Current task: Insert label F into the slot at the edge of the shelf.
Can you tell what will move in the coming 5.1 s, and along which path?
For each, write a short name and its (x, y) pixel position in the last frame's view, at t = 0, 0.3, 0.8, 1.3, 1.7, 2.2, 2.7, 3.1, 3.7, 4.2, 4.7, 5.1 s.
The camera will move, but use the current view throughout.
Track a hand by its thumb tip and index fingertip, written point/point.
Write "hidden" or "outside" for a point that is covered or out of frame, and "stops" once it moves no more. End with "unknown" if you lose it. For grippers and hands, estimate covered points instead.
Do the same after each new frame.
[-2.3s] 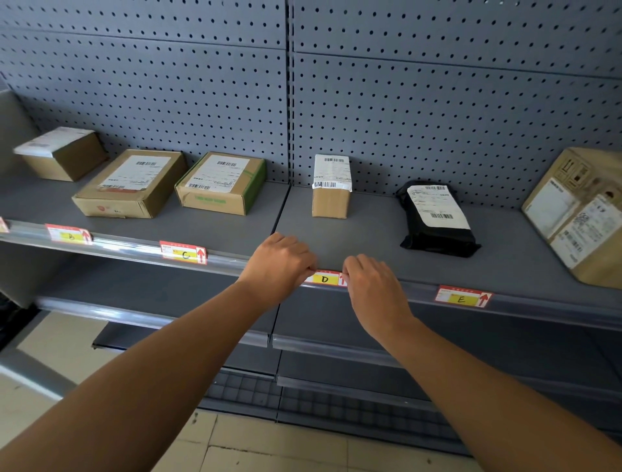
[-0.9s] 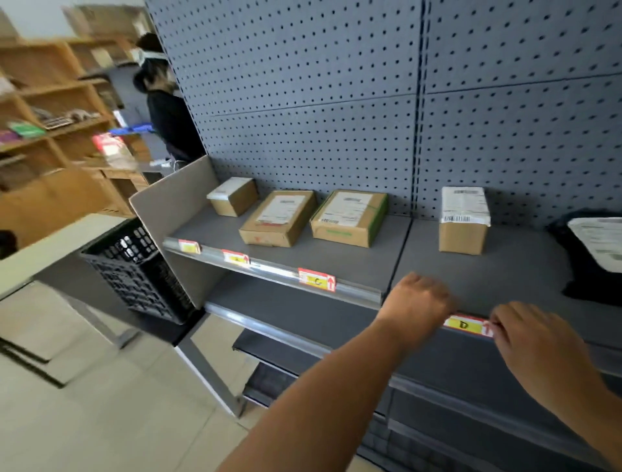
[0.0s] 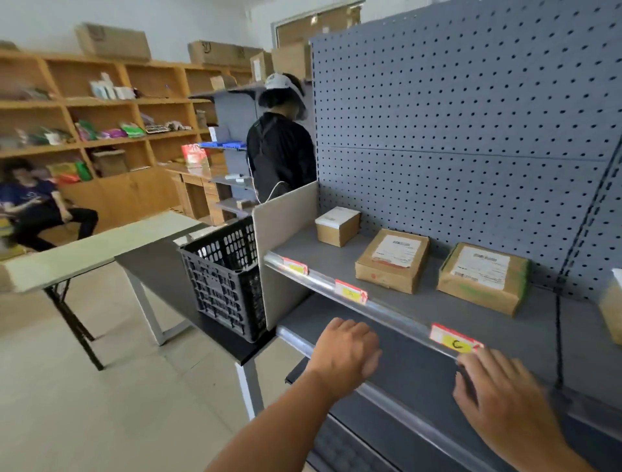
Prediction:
left hand: (377, 353)/(369, 356) (246, 323)/(247, 326) (268, 275)/(279, 264) (266, 277)/(283, 263) (268, 267)/(281, 259) (269, 268)/(282, 265) (267, 277)/(283, 265) (270, 280)/(284, 262) (268, 280)/(283, 263) (268, 281)/(283, 265) (314, 302)/(332, 278) (322, 311)/(341, 285)
right hand: (466, 373)/(468, 370) (309, 341)/(309, 333) (276, 290)/(287, 256) (273, 301)/(288, 263) (266, 315)/(287, 287) (278, 287)/(286, 263) (280, 282)/(286, 264) (281, 278)/(286, 259) (282, 278)/(284, 261) (285, 279)/(288, 268) (341, 321)/(351, 280) (341, 337)/(351, 293)

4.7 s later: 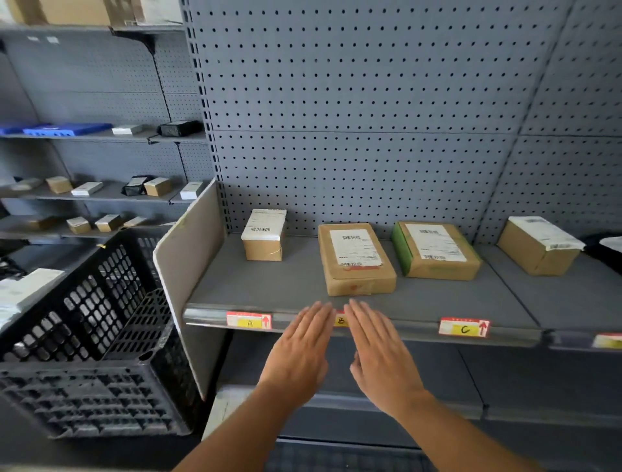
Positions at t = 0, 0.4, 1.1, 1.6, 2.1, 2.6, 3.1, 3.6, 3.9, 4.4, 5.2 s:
left hand: (318, 355)/(325, 313) (330, 361)/(342, 317) (332, 355)/(337, 315) (326, 367)/(334, 325) (321, 358)/(327, 316) (322, 358)/(326, 315) (325, 346)/(328, 310) (325, 345)/(327, 311) (321, 357)/(323, 320) (442, 380)/(442, 331) (453, 374)/(464, 329)
right hand: (357, 361)/(352, 308) (361, 379)/(355, 322) (356, 378)/(352, 329) (356, 381)/(348, 332) (354, 360)/(348, 325) (350, 351)/(341, 323) (356, 347)/(349, 317) (358, 345)/(350, 326) (358, 348)/(349, 326) (477, 372)/(469, 320) (486, 396)/(481, 332)

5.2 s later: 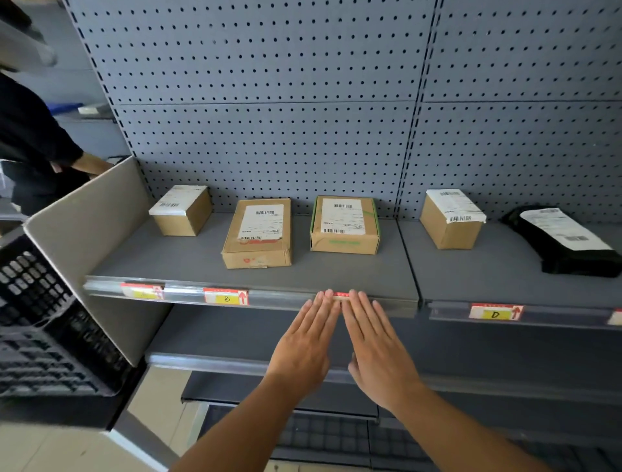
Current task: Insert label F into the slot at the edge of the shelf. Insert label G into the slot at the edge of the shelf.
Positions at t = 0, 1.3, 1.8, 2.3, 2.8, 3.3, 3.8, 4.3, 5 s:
left hand: (321, 342)/(331, 299) (330, 317)/(332, 288) (325, 323)/(330, 295) (317, 327)/(323, 299) (341, 339)/(338, 302) (491, 360)/(491, 309) (493, 356)/(499, 307) (489, 354)/(494, 307) (487, 357)/(495, 310)
right hand: (354, 362)/(351, 302) (339, 322)/(337, 293) (345, 324)/(342, 305) (343, 324)/(341, 307) (380, 350)/(370, 304) (525, 367)/(517, 310) (524, 370)/(516, 312) (522, 364)/(510, 313) (518, 367)/(507, 313)

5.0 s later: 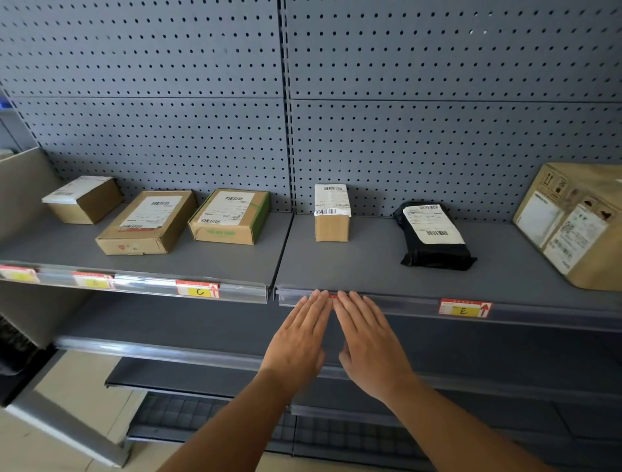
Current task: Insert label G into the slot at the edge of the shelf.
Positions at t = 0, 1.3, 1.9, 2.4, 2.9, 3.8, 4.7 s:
red and yellow label E: (465, 309) (459, 309) (457, 310) (459, 311) (462, 312) (478, 314) (478, 314)
left hand: (316, 340)/(324, 297) (460, 335)/(458, 289) (453, 333)/(451, 292) (453, 334)/(453, 295) (451, 334)/(452, 294) outside outside
right hand: (347, 351)/(341, 300) (492, 357)/(486, 312) (482, 342)/(478, 308) (483, 347)/(479, 311) (483, 345)/(478, 312) outside outside

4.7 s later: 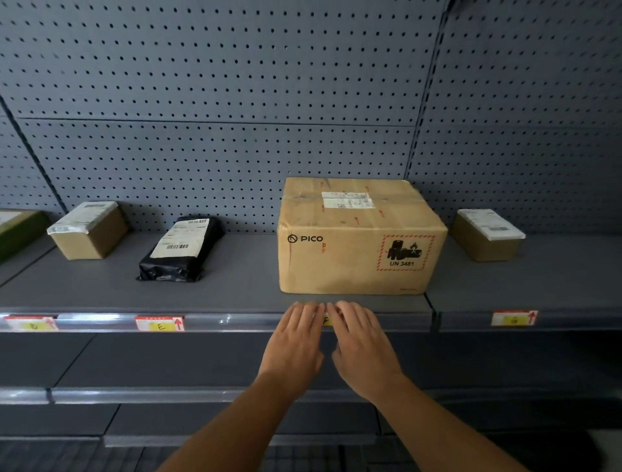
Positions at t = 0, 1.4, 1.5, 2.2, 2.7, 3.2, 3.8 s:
left hand: (316, 346)/(319, 304) (317, 347)/(323, 311) (317, 349)/(323, 312) (308, 363)/(314, 323) (342, 358)/(344, 326) (507, 338)/(503, 296) (504, 344)/(503, 304)
right hand: (342, 350)/(333, 309) (336, 346)/(328, 322) (335, 345)/(328, 322) (333, 349)/(325, 327) (374, 358)/(361, 318) (547, 350)/(538, 312) (543, 348)/(536, 313)

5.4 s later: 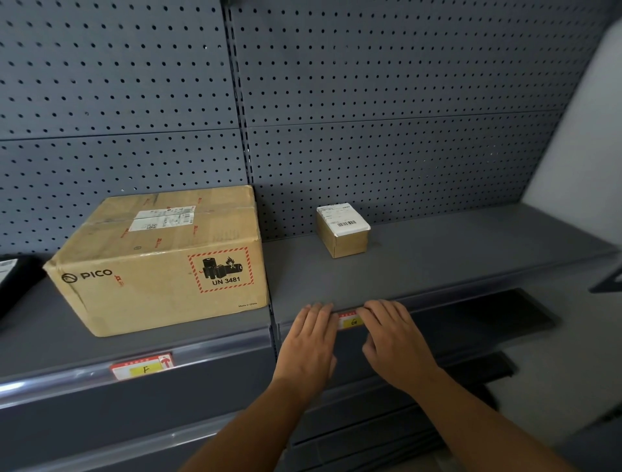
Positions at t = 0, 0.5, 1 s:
left hand: (330, 357)/(330, 316) (335, 361)/(341, 311) (240, 398)/(243, 344)
right hand: (374, 340)/(363, 316) (382, 350)/(372, 319) (234, 347)/(220, 327)

